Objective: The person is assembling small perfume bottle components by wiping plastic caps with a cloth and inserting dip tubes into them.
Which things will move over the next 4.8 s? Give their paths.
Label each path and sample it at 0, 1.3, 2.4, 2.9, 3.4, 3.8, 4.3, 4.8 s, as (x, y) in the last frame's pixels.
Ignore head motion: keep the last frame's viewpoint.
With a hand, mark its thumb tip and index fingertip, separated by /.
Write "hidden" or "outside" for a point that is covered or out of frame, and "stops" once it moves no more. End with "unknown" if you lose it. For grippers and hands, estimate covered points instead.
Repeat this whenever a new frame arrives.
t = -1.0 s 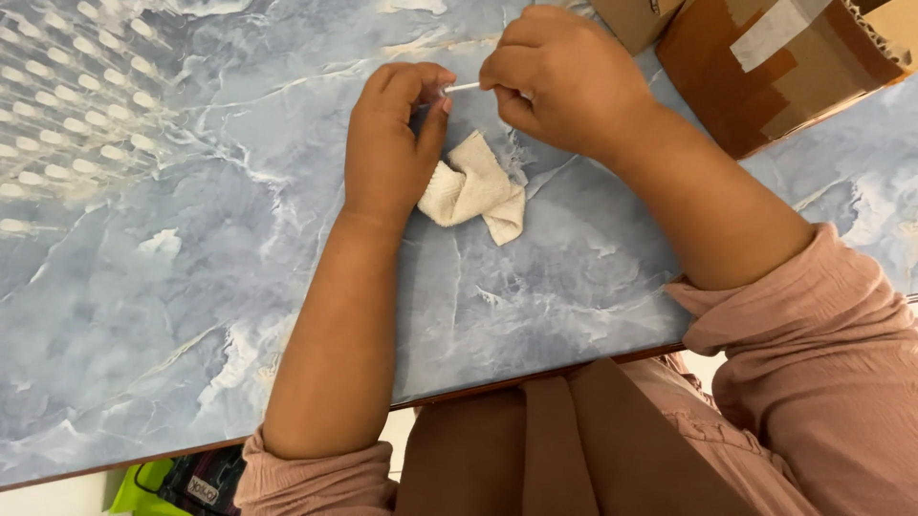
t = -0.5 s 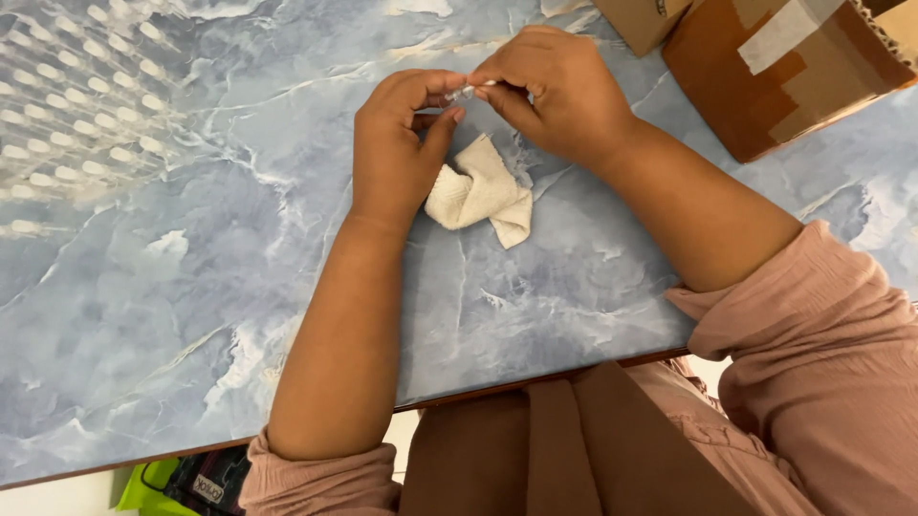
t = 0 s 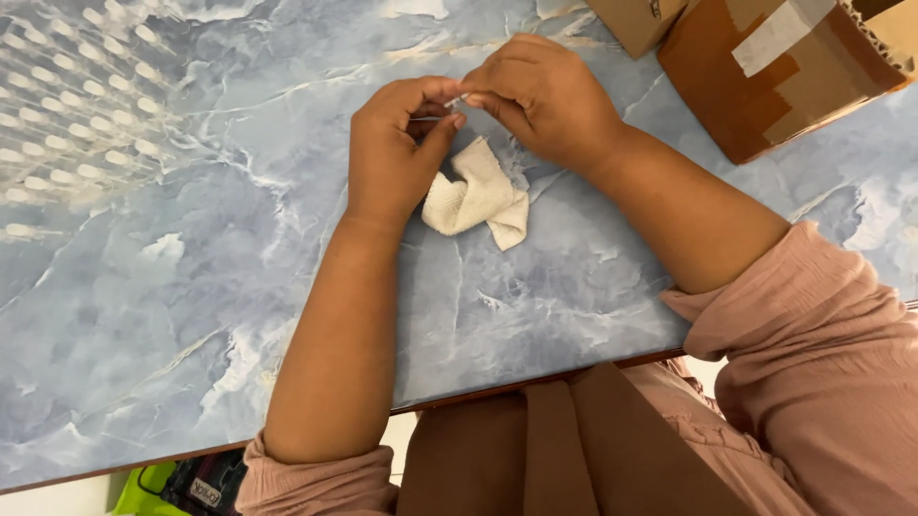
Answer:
small clear perfume bottle: (439, 109) (440, 106) (440, 108) (440, 109) (434, 109) (421, 85) (428, 83) (437, 90)
thin white stick: (462, 97) (465, 101) (468, 99) (469, 101) (470, 98) (482, 103) (483, 159) (483, 159)
left hand: (455, 118)/(464, 86) (453, 118)/(444, 83) (450, 120)/(446, 86) (449, 119)/(450, 92) (444, 116)/(452, 88) (432, 103)/(425, 76) (438, 101)/(432, 72) (438, 112)/(444, 82)
right hand: (468, 96)/(458, 87) (474, 99)/(483, 102) (477, 93)/(491, 100) (473, 96)/(484, 100) (481, 83)/(491, 101) (499, 94)/(497, 103) (476, 117)/(461, 97) (477, 135)/(456, 107)

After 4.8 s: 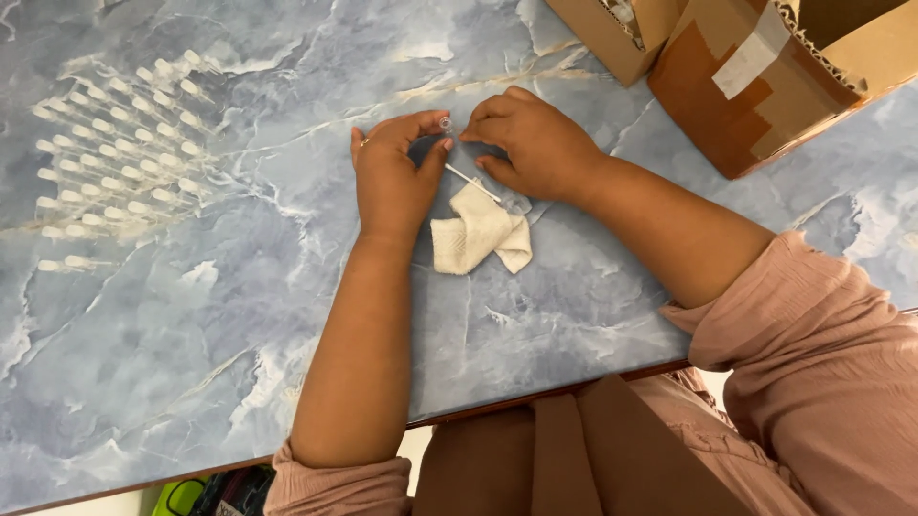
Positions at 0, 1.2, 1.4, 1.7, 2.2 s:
small clear perfume bottle: (442, 125) (446, 124) (448, 125) (453, 128) (516, 107)
left hand: (444, 144)/(448, 118) (466, 142)/(428, 89) (460, 138)/(428, 90) (449, 136)/(422, 93) (519, 105)/(528, 38)
right hand: (481, 163)/(460, 139) (478, 135)/(475, 130) (477, 141)/(476, 138) (479, 141)/(473, 140) (552, 98)/(538, 80)

